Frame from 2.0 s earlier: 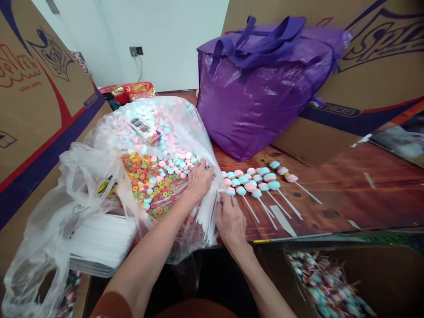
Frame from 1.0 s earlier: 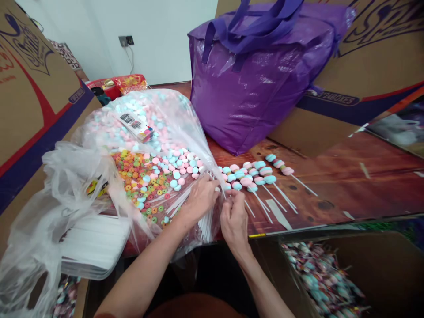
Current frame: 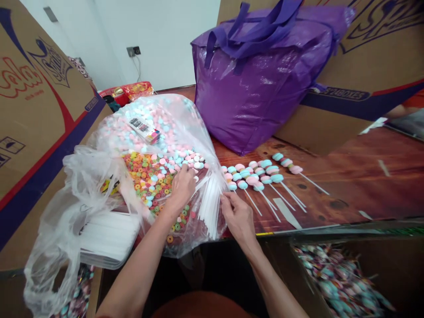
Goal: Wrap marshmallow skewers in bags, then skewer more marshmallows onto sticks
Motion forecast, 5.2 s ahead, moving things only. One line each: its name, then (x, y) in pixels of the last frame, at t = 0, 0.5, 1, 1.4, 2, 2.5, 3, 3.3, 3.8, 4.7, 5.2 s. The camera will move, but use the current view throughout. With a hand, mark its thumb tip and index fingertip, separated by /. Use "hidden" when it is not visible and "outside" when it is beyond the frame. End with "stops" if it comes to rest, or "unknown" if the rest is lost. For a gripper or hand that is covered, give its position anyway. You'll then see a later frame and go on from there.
white skewer stick: hidden hidden (211, 212) (211, 209) (194, 205) (193, 207) (192, 203) (202, 207) (198, 214) stops
pink and white marshmallow: hidden hidden hidden hidden (181, 190) (184, 194) (187, 197) (198, 202) (193, 209) stops
left hand: (192, 178)/(196, 177) (174, 184)/(178, 177) (188, 187)/(192, 194) (191, 197)/(195, 192) (185, 192)/(184, 185) (182, 197)/(186, 189) (181, 200)/(187, 190) (186, 210)/(194, 209) (175, 208)/(183, 204) (183, 217)/(188, 217) (181, 211)/(186, 210)
right hand: (223, 196)/(220, 199) (218, 212)/(217, 212) (211, 213)/(206, 212) (213, 210)/(207, 209) (202, 214)/(196, 212) (198, 213)/(191, 211) (193, 204)/(187, 203) (207, 211)/(201, 211) (203, 218)/(197, 219) (204, 220)/(198, 222) (204, 220)/(199, 222)

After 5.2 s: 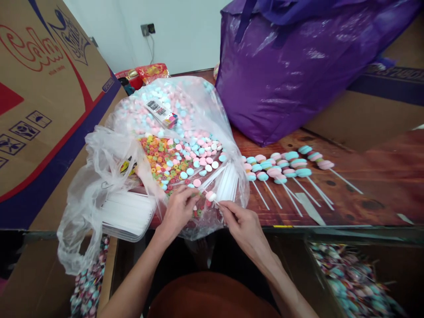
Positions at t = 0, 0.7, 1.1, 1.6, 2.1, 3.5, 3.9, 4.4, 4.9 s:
white skewer stick: (215, 201) (209, 201) (207, 203) (207, 201) (205, 202) (201, 204) (218, 196) stops
pink and white marshmallow: (211, 196) (205, 197) (202, 197) (202, 196) (201, 198) (198, 201) (217, 195) stops
left hand: (197, 196)/(202, 196) (198, 190)/(198, 189) (191, 184)/(191, 182) (193, 184)/(194, 184) (193, 183)/(194, 184) (198, 193)/(199, 195) (189, 187)/(197, 184) (192, 184)/(200, 177) (196, 191)/(205, 182)
right hand: (223, 206)/(215, 209) (215, 207)/(207, 207) (213, 207)/(206, 208) (212, 206)/(205, 207) (211, 207)/(204, 208) (202, 204)/(195, 208) (221, 198)/(219, 208) (219, 199)/(217, 207) (220, 200)/(215, 204)

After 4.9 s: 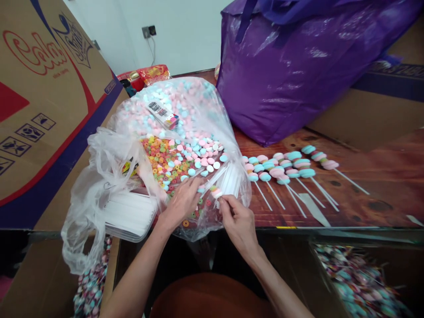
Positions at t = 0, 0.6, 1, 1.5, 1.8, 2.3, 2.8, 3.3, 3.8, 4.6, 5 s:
white skewer stick: (218, 195) (203, 199) (204, 200) (202, 199) (204, 197) (213, 193) (213, 194) (208, 198) (205, 200) (205, 202) (208, 198)
pink and white marshmallow: (217, 193) (201, 196) (201, 198) (200, 196) (202, 195) (212, 193) (212, 192) (208, 197) (204, 199) (205, 202) (207, 197)
blue and pink marshmallow: hidden (186, 182) (190, 186) (194, 189) (198, 189) (205, 183) (205, 182) (199, 188) (195, 192) (199, 197) (200, 189)
left hand: (197, 192)/(206, 183) (189, 184)/(187, 179) (189, 188)/(192, 183) (190, 191)/(196, 184) (193, 189)/(200, 182) (189, 183)/(194, 183) (191, 190)/(198, 186) (189, 184)/(185, 182) (190, 188)/(188, 183) (198, 189)/(190, 188) (189, 182)/(188, 178)
right hand: (221, 201)/(216, 204) (210, 206)/(201, 201) (209, 205)/(204, 208) (206, 202)/(201, 208) (209, 199)/(205, 207) (218, 198)/(213, 205) (217, 198)/(214, 204) (214, 203)/(210, 208) (210, 204)/(206, 209) (210, 205)/(206, 211) (211, 202)/(208, 208)

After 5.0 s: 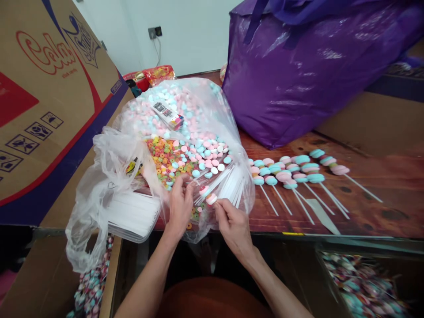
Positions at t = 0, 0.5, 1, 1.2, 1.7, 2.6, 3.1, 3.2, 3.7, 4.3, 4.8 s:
white skewer stick: (212, 200) (218, 199) (225, 197) (226, 198) (214, 198) (212, 199) (213, 199) (213, 199) (214, 199) (207, 199) (219, 197)
pink and white marshmallow: (211, 199) (218, 199) (226, 197) (226, 198) (214, 198) (212, 199) (213, 198) (213, 199) (214, 199) (207, 199) (221, 198)
blue and pink marshmallow: (205, 191) (212, 188) (221, 185) (221, 185) (207, 188) (204, 189) (207, 190) (207, 191) (211, 193) (202, 192) (214, 189)
blue marshmallow: hidden hidden (210, 176) (210, 178) (196, 175) (197, 178) (203, 181) (204, 182) (209, 186) (199, 183) (209, 180)
left hand: (193, 183)/(192, 180) (193, 172)/(194, 167) (206, 177)/(215, 179) (206, 181)/(213, 178) (197, 177)/(194, 171) (196, 180)/(197, 174) (199, 185)/(204, 178) (200, 186)/(204, 179) (205, 189)/(210, 183) (198, 184)/(198, 178) (197, 184)/(185, 170)
right hand: (216, 204)/(212, 210) (224, 205)/(219, 210) (231, 203)/(226, 211) (231, 203)/(224, 210) (219, 205)/(215, 211) (216, 205)/(212, 210) (217, 205)/(213, 211) (217, 205)/(213, 210) (218, 204)/(214, 211) (215, 207)/(205, 203) (236, 205)/(224, 206)

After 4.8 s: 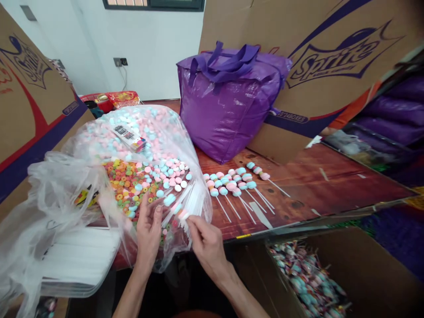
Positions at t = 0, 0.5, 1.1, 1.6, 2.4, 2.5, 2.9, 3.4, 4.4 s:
white skewer stick: (182, 215) (247, 198) (245, 202) stops
pink and white marshmallow: (184, 216) (239, 192) stops
blue and pink marshmallow: (176, 208) (231, 189) stops
white skewer stick: hidden hidden hidden (211, 239) (179, 213) (178, 214) (176, 213) (171, 219) (186, 213)
pink and white marshmallow: hidden hidden hidden (165, 187) (169, 203) (168, 205) (161, 203) (161, 206) (183, 209)
left hand: (159, 206)/(148, 192) (166, 208)/(162, 200) (177, 192)/(184, 191) (166, 192)/(174, 189) (170, 204)/(168, 201) (169, 205)/(170, 203) (163, 202)/(162, 202) (161, 204)/(163, 201) (153, 221)/(158, 215)
right hand: (194, 220)/(184, 223) (242, 192)/(238, 189) (199, 205)/(196, 196) (203, 210)/(200, 204) (184, 221)/(178, 220) (182, 222)/(176, 221) (181, 223)/(175, 224) (175, 227)/(170, 229) (184, 217)/(185, 226)

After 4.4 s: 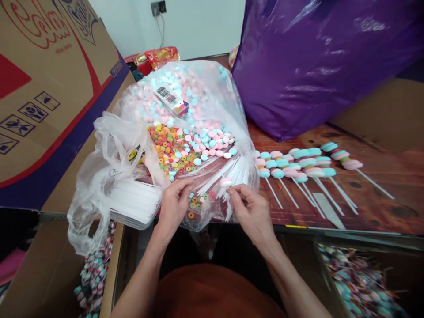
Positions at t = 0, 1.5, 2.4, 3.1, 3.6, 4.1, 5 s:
white skewer stick: (229, 187) (219, 197) (209, 200) (211, 201) (210, 207) (207, 206) (201, 203)
pink and white marshmallow: (226, 183) (215, 189) (205, 194) (207, 196) (205, 204) (202, 202) (197, 200)
left hand: (193, 188)/(199, 183) (206, 198)/(217, 193) (196, 183)/(191, 182) (190, 179)/(193, 182) (190, 186)/(194, 180) (191, 188)/(199, 185) (188, 184)/(193, 180)
right hand: (228, 191)/(227, 200) (217, 201)/(215, 200) (214, 206)/(206, 201) (216, 206)/(209, 208) (215, 210)/(214, 224) unknown

